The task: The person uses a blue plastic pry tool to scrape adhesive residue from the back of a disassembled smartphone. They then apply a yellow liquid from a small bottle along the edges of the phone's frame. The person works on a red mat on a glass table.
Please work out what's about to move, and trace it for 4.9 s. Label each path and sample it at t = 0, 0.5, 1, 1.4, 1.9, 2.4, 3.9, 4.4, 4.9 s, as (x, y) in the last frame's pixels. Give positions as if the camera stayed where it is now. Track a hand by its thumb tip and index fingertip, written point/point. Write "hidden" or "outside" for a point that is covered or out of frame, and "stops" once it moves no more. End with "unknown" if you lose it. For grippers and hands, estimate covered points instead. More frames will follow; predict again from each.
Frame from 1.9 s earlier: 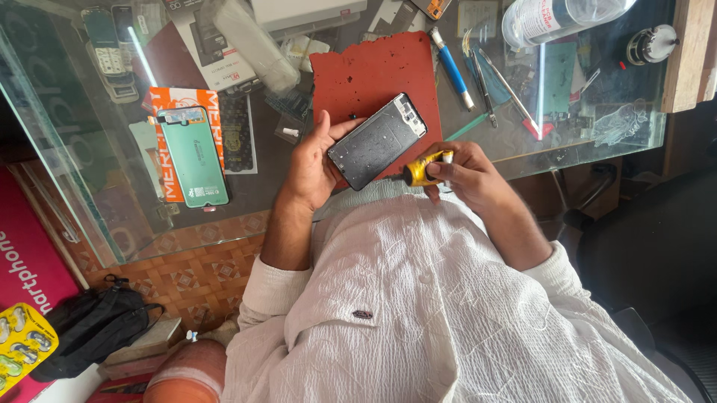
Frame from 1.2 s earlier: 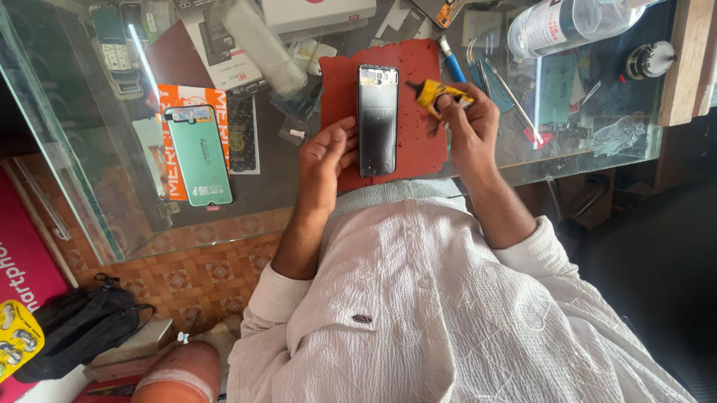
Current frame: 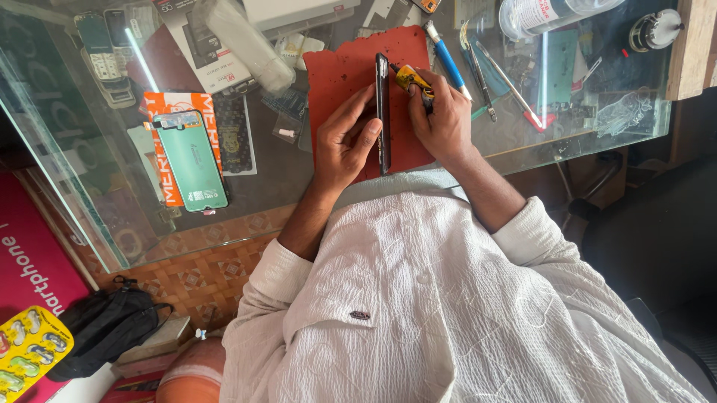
yellow glue tube with black nozzle: (413, 82) (413, 85) (412, 88) (412, 91) (413, 97) (413, 102) (417, 121) (445, 105) (428, 99)
left hand: (378, 120)/(372, 84) (379, 119)/(373, 83) (378, 119)/(372, 83) (379, 118)/(372, 83) (377, 117)/(373, 82) (377, 117)/(372, 83) (375, 117)/(371, 83) (311, 112)/(351, 86) (343, 132)/(360, 79)
right hand: (415, 88)/(418, 73) (414, 91)/(418, 77) (414, 95)/(419, 81) (415, 99)/(419, 84) (415, 103)/(418, 87) (414, 108)/(416, 92) (424, 125)/(425, 113) (445, 110)/(452, 90) (432, 103)/(432, 87)

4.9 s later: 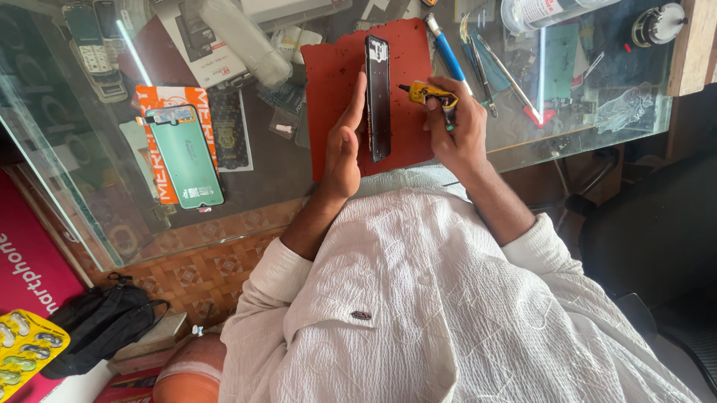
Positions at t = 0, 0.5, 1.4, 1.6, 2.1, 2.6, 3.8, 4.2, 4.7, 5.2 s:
yellow glue tube with black nozzle: (429, 94) (420, 92) (418, 102) (418, 103) (420, 111) (419, 115) (419, 127) (418, 132) (418, 138) (417, 142)
right hand: (433, 98)/(434, 82) (422, 95)/(427, 83) (421, 105)/(425, 93) (421, 106)/(425, 96) (422, 113)/(426, 102) (421, 118)/(424, 106) (422, 130)/(424, 119) (421, 134)/(423, 123) (420, 138)/(422, 128) (418, 144)/(423, 133)

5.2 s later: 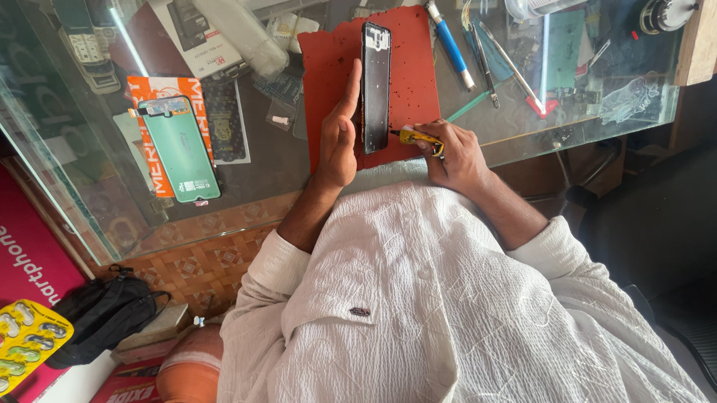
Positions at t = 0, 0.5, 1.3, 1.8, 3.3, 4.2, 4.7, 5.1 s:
black disassembled smartphone frame: (375, 87) (376, 88) (375, 89) (376, 98) (357, 82) stops
yellow glue tube with black nozzle: (419, 139) (420, 145) (420, 153) (459, 127) (438, 122) stops
left hand: (341, 120)/(356, 62) (340, 121)/(356, 63) (334, 118)/(353, 63) (293, 75)/(361, 70) (298, 115)/(331, 60) stops
right hand: (420, 141)/(425, 130) (417, 147)/(421, 136) (418, 154)/(423, 143) (457, 128)/(455, 119) (438, 122)/(443, 113) stops

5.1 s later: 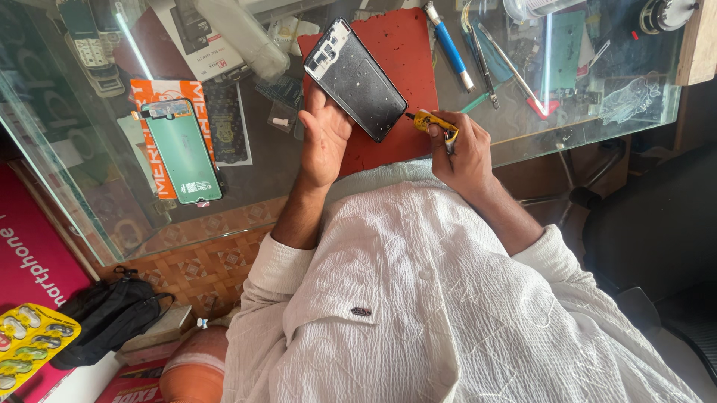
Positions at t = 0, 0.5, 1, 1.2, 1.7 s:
black disassembled smartphone frame: (355, 81) (354, 80) (358, 86) (376, 101) (376, 105)
yellow glue tube with black nozzle: (434, 123) (430, 126) (440, 118) (413, 113) (413, 86)
left hand: (300, 115)/(330, 61) (298, 113)/(328, 59) (293, 106)/(337, 61) (300, 99)/(353, 64) (299, 101)/(358, 70)
right hand: (433, 126)/(438, 117) (432, 128)/(436, 119) (437, 119)/(441, 110) (416, 115)/(419, 102) (415, 90)/(416, 80)

